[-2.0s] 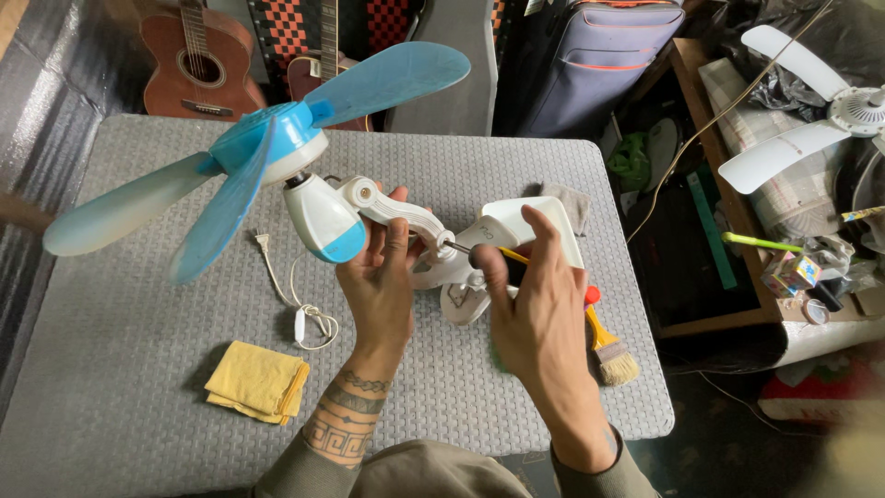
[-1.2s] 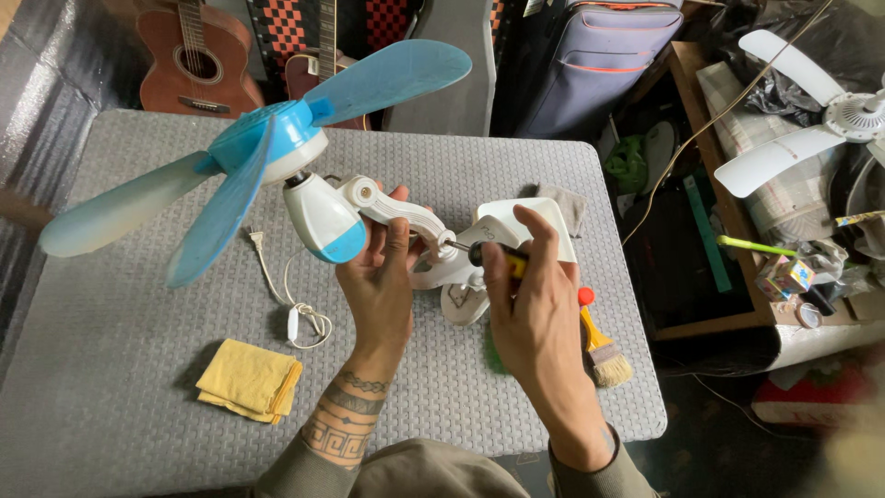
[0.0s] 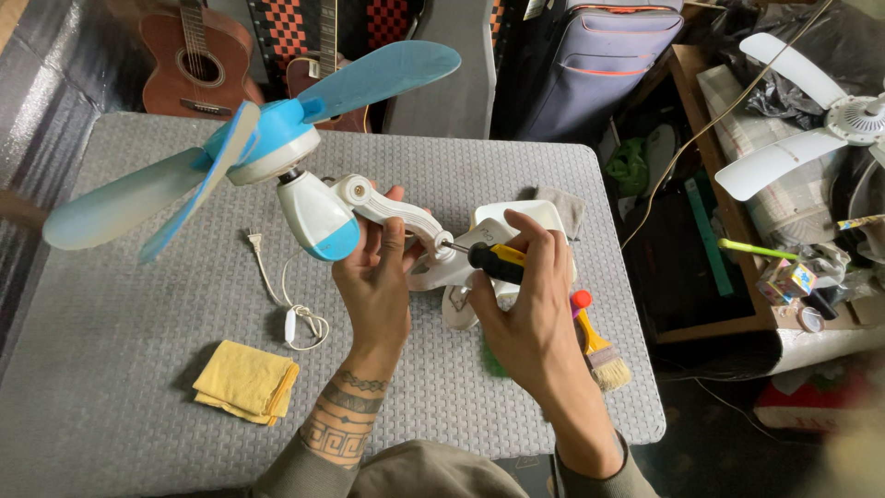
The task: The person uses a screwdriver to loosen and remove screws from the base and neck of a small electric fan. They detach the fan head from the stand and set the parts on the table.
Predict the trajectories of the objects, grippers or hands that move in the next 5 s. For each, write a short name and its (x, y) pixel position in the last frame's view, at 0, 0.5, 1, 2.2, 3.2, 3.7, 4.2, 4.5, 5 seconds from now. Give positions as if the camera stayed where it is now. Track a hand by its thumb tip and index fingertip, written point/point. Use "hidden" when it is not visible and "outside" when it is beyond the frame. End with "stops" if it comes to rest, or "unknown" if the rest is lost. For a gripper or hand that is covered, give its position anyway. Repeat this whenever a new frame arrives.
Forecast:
small blue and white clip fan: (354, 195) (358, 195) (361, 193) (357, 192) (351, 193) (342, 190) (356, 193) (368, 205) (406, 220)
black and yellow screwdriver: (494, 260) (498, 259) (499, 256) (491, 269) (481, 264) (518, 274) (503, 280) (473, 289) (485, 294)
left hand: (395, 224)/(380, 190) (398, 222)/(383, 189) (399, 221)/(387, 189) (397, 221)/(381, 187) (389, 222)/(376, 188) (378, 219)/(367, 187) (354, 229)/(385, 196) (368, 244)/(397, 214) (398, 258)/(431, 237)
right hand: (475, 266)/(511, 213) (491, 264)/(517, 221) (488, 266)/(522, 211) (474, 270)/(521, 218) (478, 286)/(471, 245) (505, 291)/(526, 261) (503, 281)/(486, 282) (469, 298)/(452, 301) (448, 335)/(457, 305)

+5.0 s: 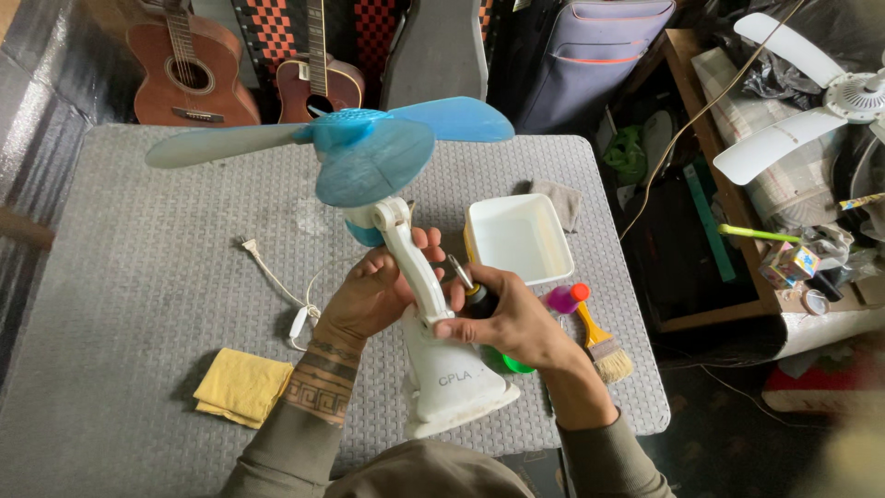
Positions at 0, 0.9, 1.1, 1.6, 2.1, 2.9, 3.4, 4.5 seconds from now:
small blue and white clip fan: (394, 224) (391, 234) (373, 238) (318, 243) (317, 233) (348, 227) (380, 249) (418, 308)
black and yellow screwdriver: (476, 295) (491, 298) (536, 292) (561, 303) (566, 290) (537, 296) (523, 293) (561, 264)
left hand: (388, 262)/(421, 240) (434, 273)/(444, 262) (426, 280)/(430, 257) (393, 300)/(394, 263) (395, 287)/(405, 247) (384, 226)/(397, 244) (390, 228)/(409, 249) (439, 263)/(438, 256)
right hand: (439, 337)/(448, 306) (459, 314)/(470, 272) (503, 289)/(518, 264) (547, 290)/(533, 265) (548, 287)/(538, 258) (515, 320)/(520, 256) (453, 340)/(556, 234) (527, 270)/(547, 221)

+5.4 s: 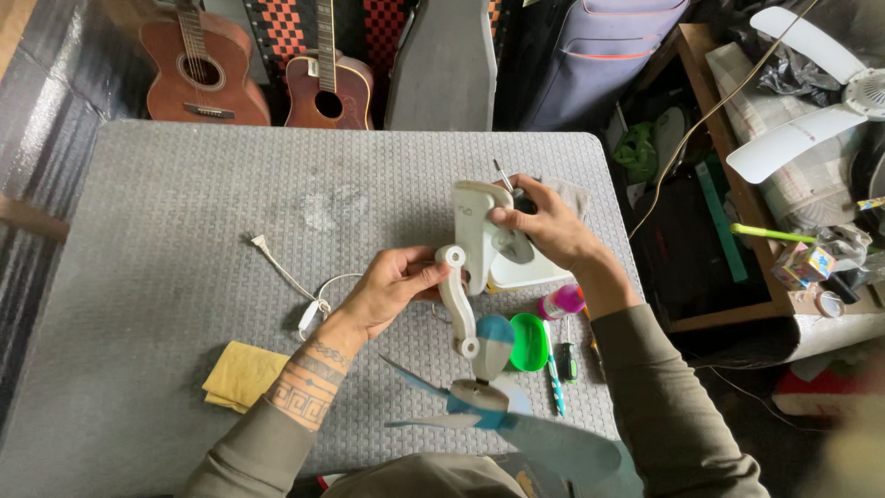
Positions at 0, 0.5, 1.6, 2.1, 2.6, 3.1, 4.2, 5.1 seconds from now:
small blue and white clip fan: (466, 335) (455, 310) (462, 309) (460, 310) (455, 311) (450, 308) (456, 313) (455, 315)
black and yellow screwdriver: (520, 198) (547, 210) (475, 270) (474, 269) (475, 264) (474, 260) (476, 261) (463, 259)
left hand: (444, 268)/(460, 261) (422, 256)/(431, 245) (416, 271)/(410, 261) stops
right hand: (494, 215)/(503, 183) (517, 230)/(529, 197) (457, 283)/(475, 249) (454, 287)/(466, 249) (455, 281)/(463, 240) (466, 266)/(479, 220) (446, 255)/(496, 196) (473, 255)/(489, 229)

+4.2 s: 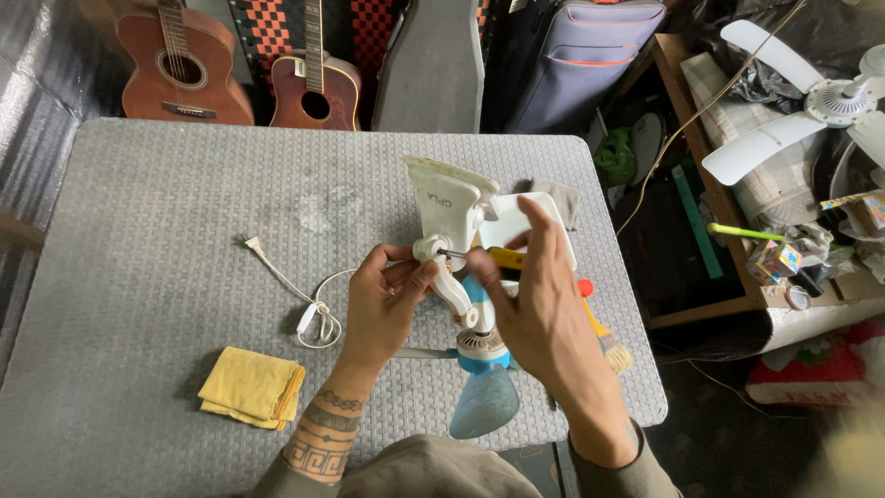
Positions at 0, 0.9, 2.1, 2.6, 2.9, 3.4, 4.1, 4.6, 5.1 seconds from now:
black and yellow screwdriver: (498, 259) (478, 258) (491, 258) (489, 255) (492, 255) (487, 252) (494, 250) (492, 251) (498, 247)
right hand: (468, 253)/(517, 195) (489, 253)/(501, 228) (479, 254)/(501, 216) (464, 258)/(499, 203) (473, 245)/(501, 204) (494, 241)/(515, 211) (496, 236)/(519, 203) (507, 239)/(510, 223) (486, 245)/(502, 215)

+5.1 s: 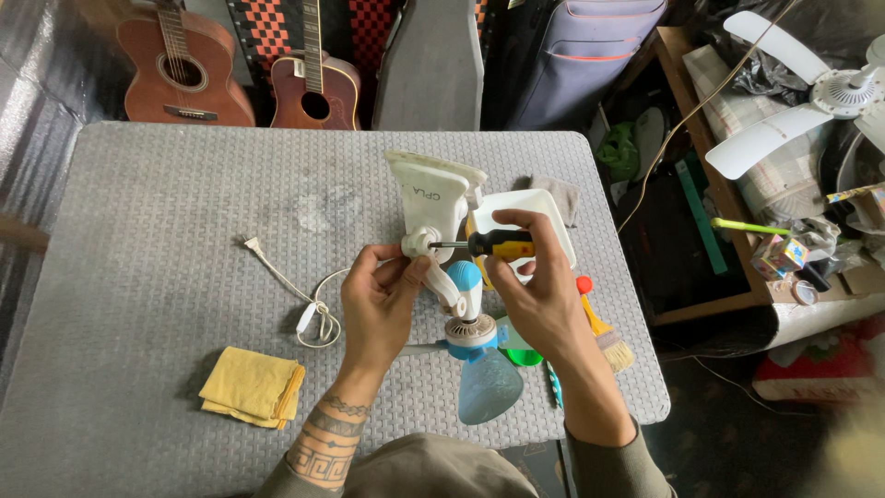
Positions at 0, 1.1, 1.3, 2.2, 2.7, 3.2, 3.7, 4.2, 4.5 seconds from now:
small blue and white clip fan: (455, 300) (445, 296) (446, 295) (419, 282) (420, 284) (419, 283) (431, 284) (451, 289) (446, 286)
black and yellow screwdriver: (491, 245) (491, 255) (497, 251) (500, 262) (491, 260) (495, 258) (510, 255) stops
left hand: (423, 262)/(413, 253) (426, 261)/(412, 250) (427, 261)/(413, 252) (419, 253)/(401, 238) (422, 255)/(404, 238) (422, 255)/(404, 238) (430, 258)/(413, 238) (440, 256)/(426, 240) (440, 256)/(424, 237)
right hand: (478, 244)/(494, 213) (504, 241)/(509, 224) (486, 246)/(505, 212) (509, 268)/(495, 253) (493, 273)/(485, 254) (491, 273)/(490, 246) (502, 263)/(518, 224) (522, 243)/(540, 202) (525, 239)/(540, 203)

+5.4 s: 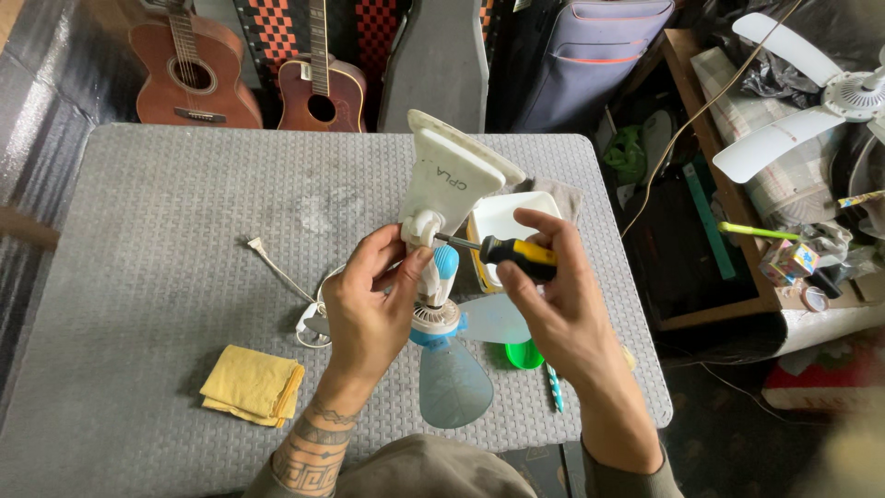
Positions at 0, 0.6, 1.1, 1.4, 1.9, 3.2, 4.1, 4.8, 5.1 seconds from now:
small blue and white clip fan: (430, 282) (432, 283) (428, 282) (430, 285) (428, 296) (435, 302) (427, 287) (412, 290) (411, 290)
black and yellow screwdriver: (506, 252) (508, 253) (504, 252) (501, 254) (501, 259) (513, 261) (493, 300) (528, 294) (535, 284)
left hand: (426, 252)/(408, 226) (430, 255)/(410, 229) (425, 256)/(405, 230) (428, 259)/(402, 237) (425, 271)/(414, 243) (430, 274)/(425, 249) (456, 275)/(428, 248) (500, 306)/(494, 266) (512, 302)/(507, 262)
right hand: (503, 267)/(516, 223) (534, 236)/(513, 222) (518, 244)/(512, 218) (509, 257)/(509, 222) (521, 246)/(503, 231) (504, 277)/(522, 215) (499, 299)/(483, 286) (511, 289)/(496, 274) (532, 283)/(494, 265)

